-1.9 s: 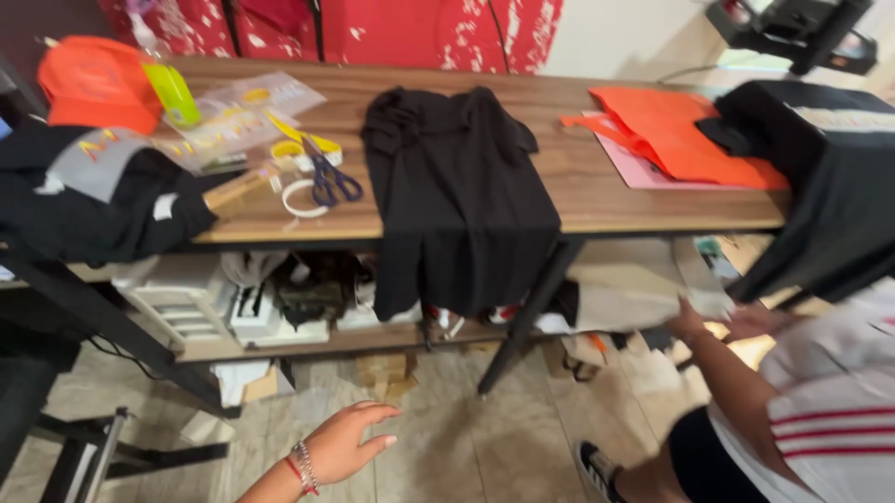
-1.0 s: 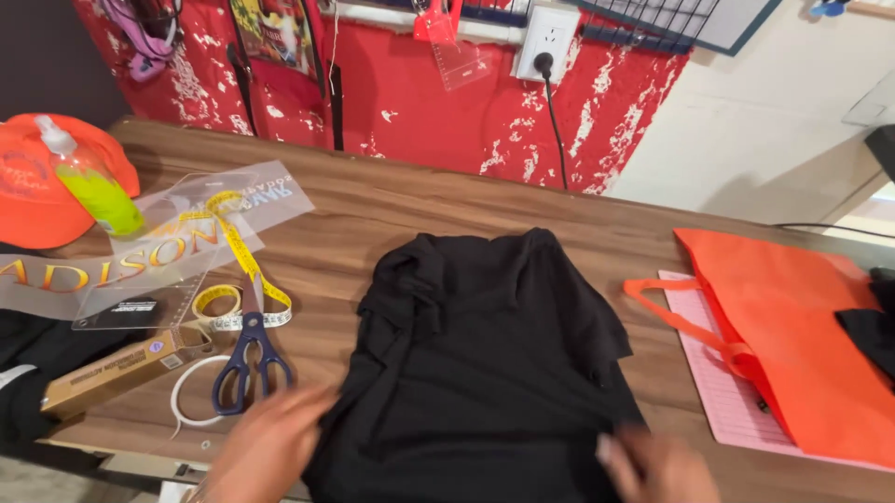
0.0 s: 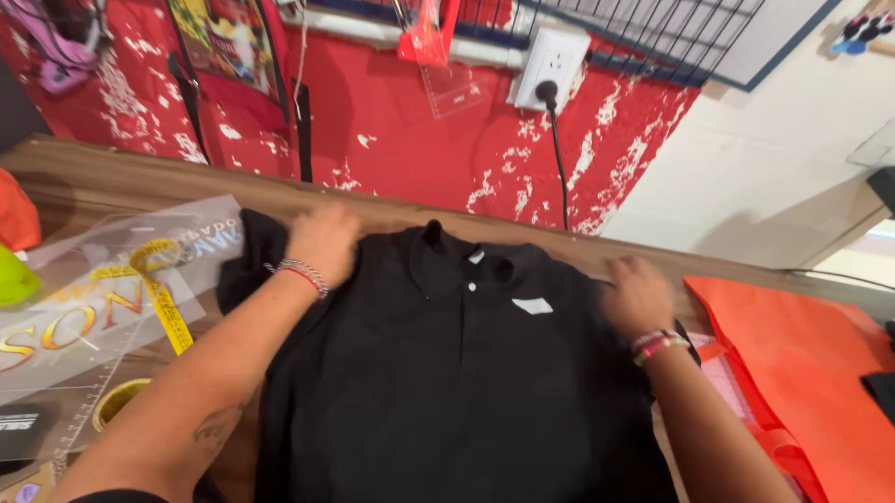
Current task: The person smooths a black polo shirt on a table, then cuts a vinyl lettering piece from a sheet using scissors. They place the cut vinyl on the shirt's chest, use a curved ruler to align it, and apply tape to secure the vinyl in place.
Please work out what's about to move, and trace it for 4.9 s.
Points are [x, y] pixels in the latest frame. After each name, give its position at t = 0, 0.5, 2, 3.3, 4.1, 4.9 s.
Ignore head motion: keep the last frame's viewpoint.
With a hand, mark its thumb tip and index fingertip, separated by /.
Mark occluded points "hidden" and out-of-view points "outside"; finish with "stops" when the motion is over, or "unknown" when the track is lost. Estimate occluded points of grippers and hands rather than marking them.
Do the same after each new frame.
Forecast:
black polo shirt: [461, 391] [447, 370] [458, 396] stops
left hand: [345, 242]/[352, 228] [371, 232]/[372, 225] [514, 349]/[503, 268] stops
right hand: [607, 289]/[607, 264] [563, 257]/[571, 239] [515, 307]/[520, 310] [510, 306]/[509, 300] [505, 306]/[507, 302] [504, 306]/[498, 295]

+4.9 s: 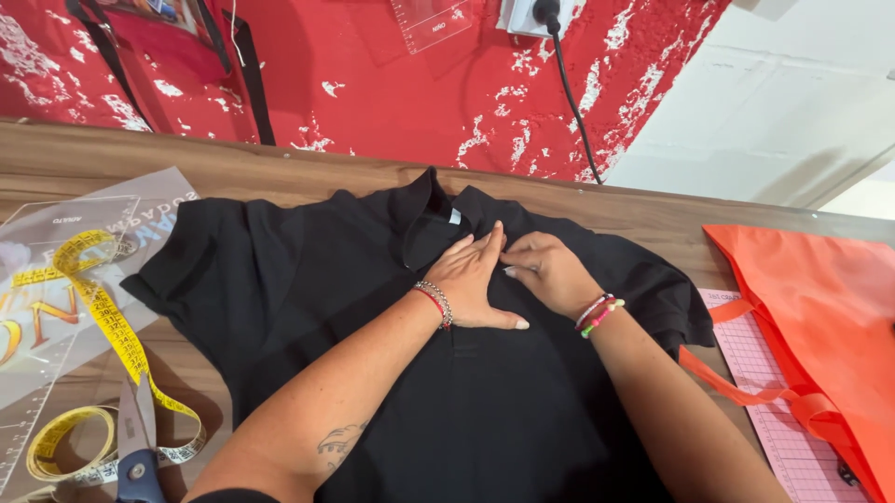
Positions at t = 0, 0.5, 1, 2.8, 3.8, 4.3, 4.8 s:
small white sticker: [525, 271] [529, 268] hidden hidden outside outside hidden
left hand: [524, 329]/[500, 225] [525, 330]/[499, 227] [523, 329]/[499, 227] [524, 327]/[500, 224] outside outside outside
right hand: [505, 273]/[498, 261] [502, 273]/[501, 264] [509, 270]/[513, 268] [706, 194]/[687, 205] outside outside outside

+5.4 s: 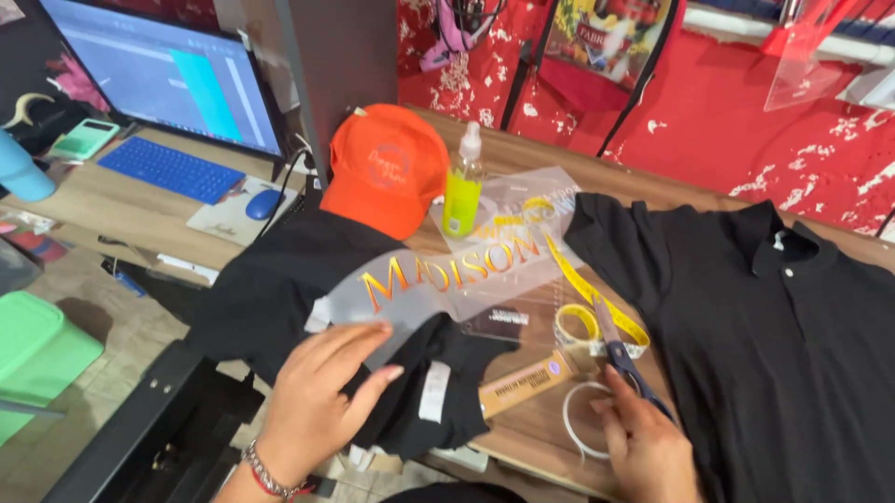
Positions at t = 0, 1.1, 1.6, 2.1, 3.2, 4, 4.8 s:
long MADISON lettering sheet: [445, 275] [475, 249] [425, 238] [364, 267] [410, 305] stops
clear curved ruler: [515, 291] [511, 286] [592, 213] [601, 211] [666, 284] [661, 288] [666, 297]
small CANDE lettering piece: hidden hidden [495, 237] [495, 237] hidden hidden [566, 202]
left hand: [396, 371]/[394, 338] [461, 204]/[461, 205] [337, 205]/[342, 204] [241, 250]/[231, 251] [511, 246]/[508, 251] [529, 262]/[520, 244] [534, 198]/[554, 192]
right hand: [603, 411]/[607, 381] [540, 343]/[527, 297] [674, 277]/[655, 244] [685, 305]/[669, 268] [723, 397]/[719, 355] [705, 381]/[706, 343] [711, 423]/[714, 375]

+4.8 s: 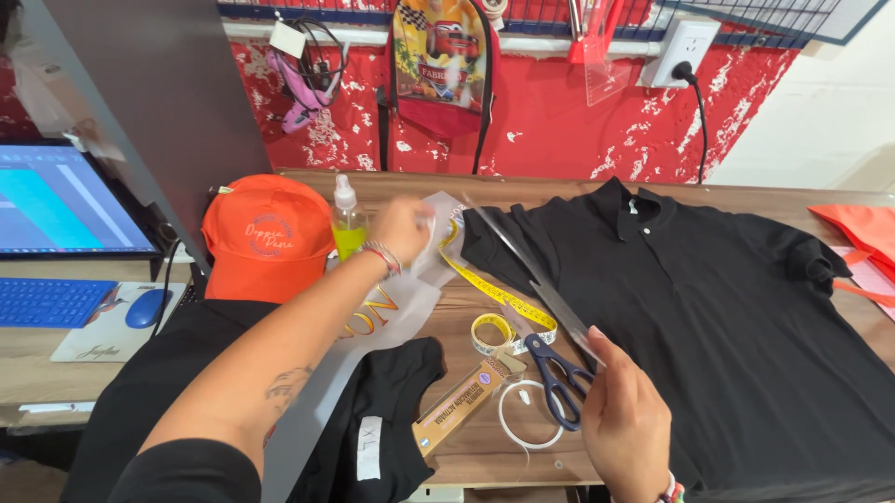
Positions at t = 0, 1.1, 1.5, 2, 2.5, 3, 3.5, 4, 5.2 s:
clear curved ruler: [538, 282] [463, 405] stops
small CANDE lettering piece: [436, 224] outside outside outside outside outside outside outside outside
blue-handled scissors: [543, 354] [547, 356] [617, 352] outside outside outside outside outside outside
left hand: [417, 226]/[433, 215] outside/[390, 496] outside outside outside outside outside outside outside
right hand: [607, 377]/[595, 336] [578, 405]/[571, 366] [630, 426]/[637, 363] outside outside outside outside outside outside

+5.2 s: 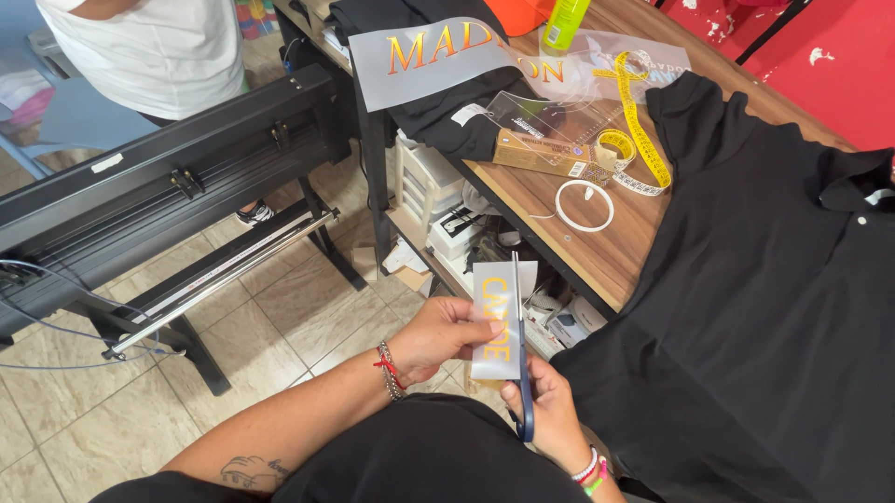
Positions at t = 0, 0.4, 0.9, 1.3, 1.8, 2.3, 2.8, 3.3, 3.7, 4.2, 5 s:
small CANDE lettering piece: [496, 320] [462, 327] [442, 345] [440, 343] [439, 343] [434, 278] [457, 251] [466, 260] [460, 261] [454, 258] [458, 265]
blue-handled scissors: [523, 356] [535, 372] [517, 372] [517, 369] [517, 368] [526, 352] [493, 343] [499, 326] [493, 325] [493, 325] [507, 341]
left hand: [500, 327]/[498, 328] [466, 316]/[449, 338] [455, 332]/[449, 350] [452, 327]/[444, 347] [453, 331]/[445, 348] [440, 276]/[438, 273] [455, 253]/[443, 255] [465, 264]/[461, 261] [460, 263]/[455, 261] [456, 260]/[452, 258] [428, 251]/[428, 233]
right hand: [505, 384]/[504, 370] [550, 429]/[510, 385] [537, 435]/[501, 391] [528, 418]/[508, 397] [529, 425]/[507, 395] [531, 419]/[506, 369] [477, 407]/[468, 350] [477, 382]/[472, 340] [473, 383]/[470, 340] [471, 374]/[472, 346] [482, 391]/[485, 362]

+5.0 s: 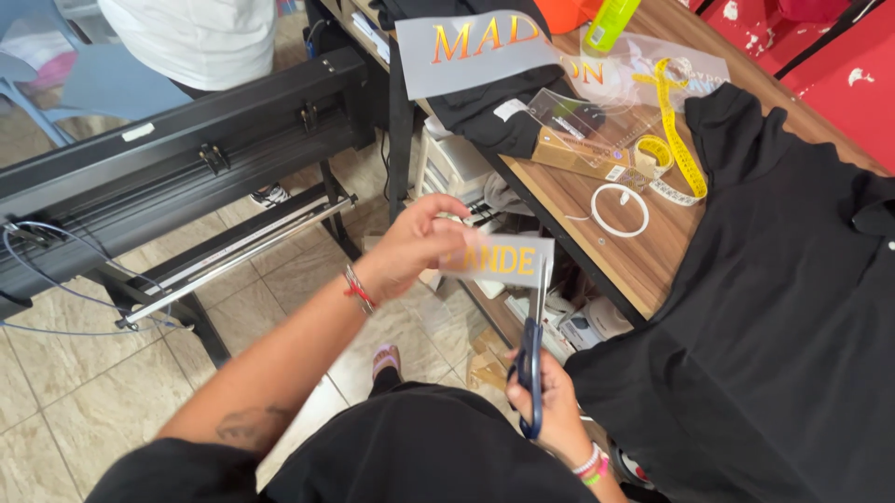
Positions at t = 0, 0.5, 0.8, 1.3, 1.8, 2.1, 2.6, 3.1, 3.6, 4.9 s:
small CANDE lettering piece: [495, 258] [475, 291] [471, 304] [474, 313] [478, 307] [511, 282] [526, 269] [528, 262] [533, 266] [546, 278]
blue-handled scissors: [533, 338] [530, 356] [531, 356] [531, 356] [534, 350] [536, 341] [539, 345] [536, 348] [541, 348] [549, 349]
left hand: [467, 242]/[466, 225] [494, 287]/[489, 289] [503, 288]/[489, 295] [506, 298]/[490, 304] [510, 288]/[500, 289] [517, 263]/[515, 257] [521, 287]/[524, 238] [520, 286]/[525, 232] [526, 289]/[531, 235] [539, 303]/[546, 248]
right hand: [506, 386]/[508, 358] [512, 413]/[513, 382] [522, 416]/[512, 377] [521, 410]/[513, 377] [519, 405]/[515, 375] [526, 398]/[511, 353] [531, 406]/[508, 355] [527, 408]/[508, 358] [532, 407]/[517, 371] [534, 396]/[524, 369]

